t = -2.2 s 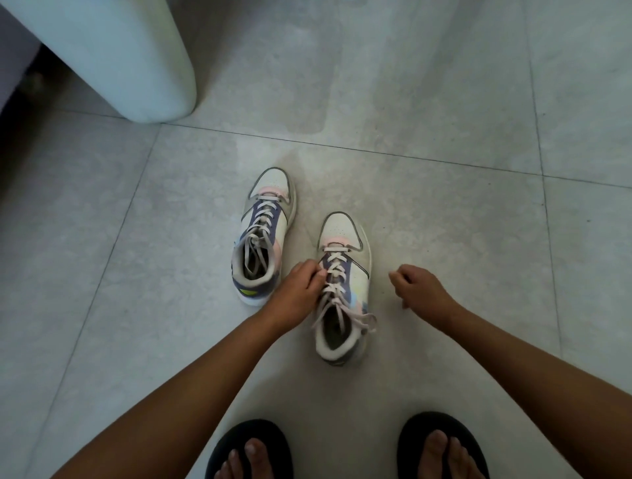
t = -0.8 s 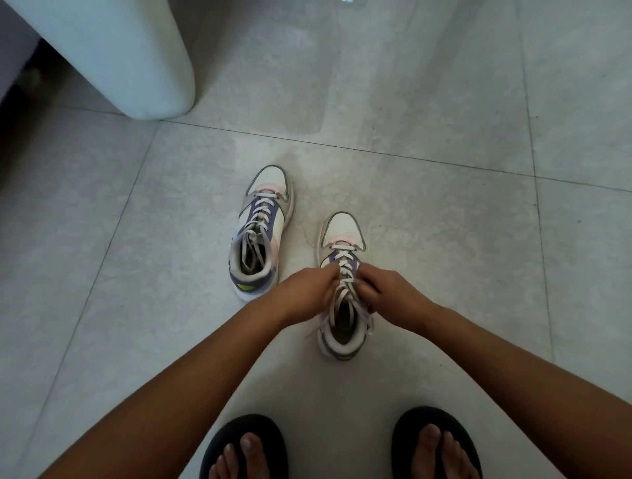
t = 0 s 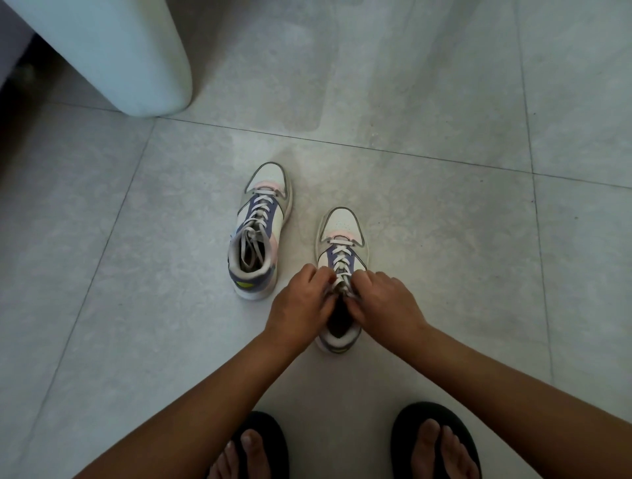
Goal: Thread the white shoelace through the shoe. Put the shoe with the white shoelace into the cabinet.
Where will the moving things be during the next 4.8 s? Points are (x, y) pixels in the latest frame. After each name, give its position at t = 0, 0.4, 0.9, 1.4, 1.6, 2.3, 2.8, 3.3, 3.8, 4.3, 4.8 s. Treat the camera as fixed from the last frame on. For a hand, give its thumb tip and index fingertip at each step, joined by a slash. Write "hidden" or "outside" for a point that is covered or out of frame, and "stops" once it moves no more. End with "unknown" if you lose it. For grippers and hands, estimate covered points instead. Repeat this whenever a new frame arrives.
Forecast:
white and purple sneaker: (341, 274) (341, 274) (341, 269) (339, 272) (339, 272) (341, 279) (341, 279) (339, 279) (335, 275) (331, 239) (325, 198)
white and purple sneaker: (260, 230) (260, 230) (260, 230) (260, 230) (260, 230) (260, 230) (260, 230) (263, 224) (262, 234) (283, 251) (284, 238)
white shoelace: (342, 281) (339, 284) (338, 280) (339, 284) (342, 287) (343, 290) (343, 290) (342, 276) (338, 272) (333, 237) (324, 193)
left hand: (335, 293)/(333, 278) (337, 307)/(342, 299) (344, 286)/(343, 256) (348, 301)/(338, 250) (339, 306)/(339, 270) (348, 332)/(353, 320) (339, 346)/(344, 327) (244, 240)/(244, 233) (255, 264)/(250, 268) (293, 313)/(282, 280) (245, 263)/(255, 253)
right hand: (349, 297)/(359, 293) (348, 295)/(350, 287) (350, 278)/(348, 276) (349, 290)/(349, 277) (357, 309)/(363, 296) (354, 314)/(351, 318) (346, 331)/(337, 325) (342, 307)/(332, 304) (333, 366)/(320, 340) (321, 353)/(299, 297) (313, 306)/(319, 276)

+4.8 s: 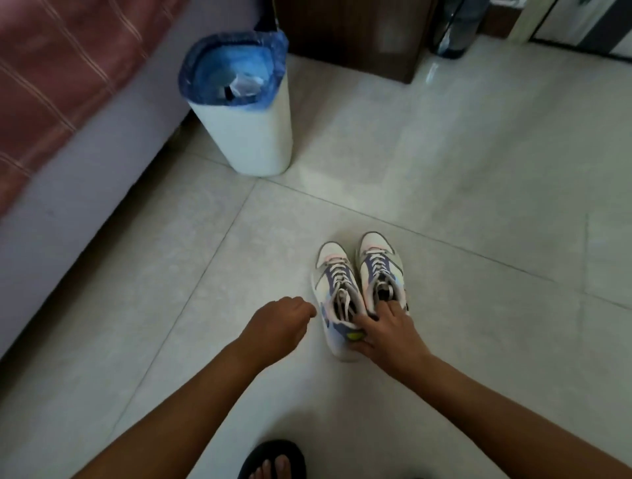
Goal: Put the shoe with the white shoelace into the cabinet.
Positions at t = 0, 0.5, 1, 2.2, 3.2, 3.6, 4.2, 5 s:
white and purple sneaker: (338, 296) (351, 367) hidden hidden hidden hidden hidden hidden

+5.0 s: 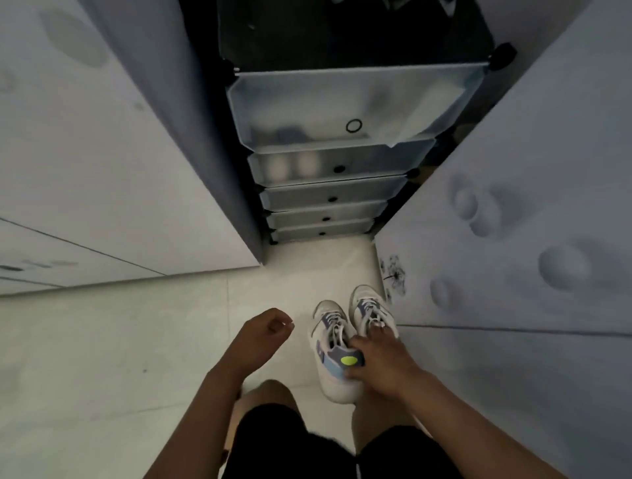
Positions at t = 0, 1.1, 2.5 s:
white and purple sneaker: (372, 314) (353, 272) hidden
white and purple sneaker: (336, 350) (335, 279) hidden
white shoelace: (373, 312) (355, 272) hidden
left hand: (286, 332)/(286, 333) (321, 245)/(327, 234) (309, 237)/(302, 234)
right hand: (340, 367)/(350, 347) (343, 297)/(339, 292) (303, 233)/(305, 228)

